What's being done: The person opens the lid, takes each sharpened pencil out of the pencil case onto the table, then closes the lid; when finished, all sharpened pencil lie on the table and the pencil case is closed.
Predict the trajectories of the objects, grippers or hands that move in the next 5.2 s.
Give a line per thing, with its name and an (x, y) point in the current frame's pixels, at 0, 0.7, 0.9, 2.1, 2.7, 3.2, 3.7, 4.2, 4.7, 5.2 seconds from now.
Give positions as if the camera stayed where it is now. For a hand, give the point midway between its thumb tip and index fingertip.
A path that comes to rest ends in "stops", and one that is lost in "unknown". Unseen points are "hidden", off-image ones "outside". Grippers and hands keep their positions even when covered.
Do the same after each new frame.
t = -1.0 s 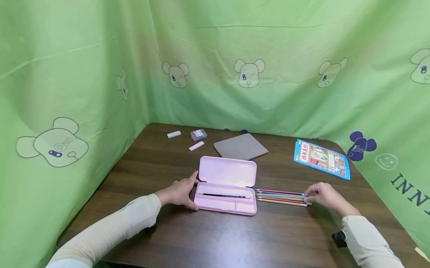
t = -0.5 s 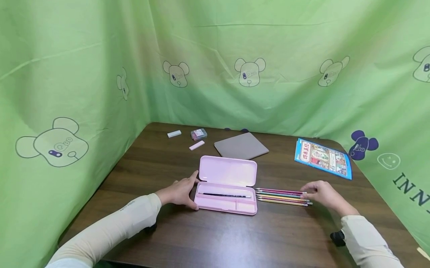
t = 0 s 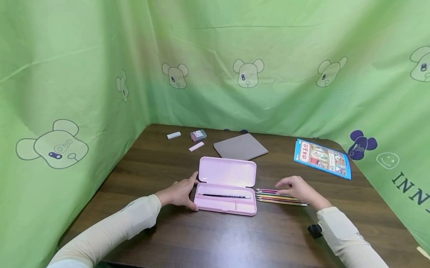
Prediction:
black pencil: (225, 196) (225, 196) (225, 196) (240, 187) (273, 193) (283, 202) stops
right hand: (280, 193) (249, 199) (247, 201) (262, 191) (295, 199) (311, 210) (306, 205) (290, 198) (266, 195) (249, 199)

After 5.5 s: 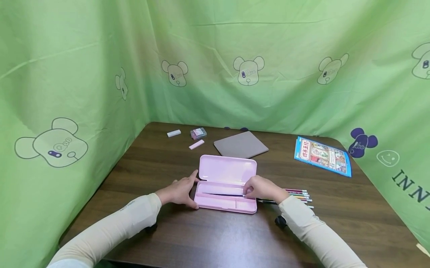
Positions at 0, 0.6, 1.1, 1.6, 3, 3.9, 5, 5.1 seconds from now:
dark blue pencil: (229, 194) (232, 188) (253, 184) (274, 188) (282, 207) stops
right hand: (248, 199) (257, 190) (278, 189) (299, 196) (288, 193) (267, 175) (257, 182) (255, 186)

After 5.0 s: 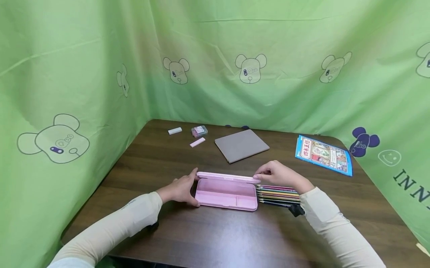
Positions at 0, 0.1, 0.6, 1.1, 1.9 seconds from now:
left hand: (201, 187) (201, 187) (209, 186) (221, 195) (220, 196)
right hand: (257, 181) (256, 184) (247, 193) (243, 198) (243, 199)

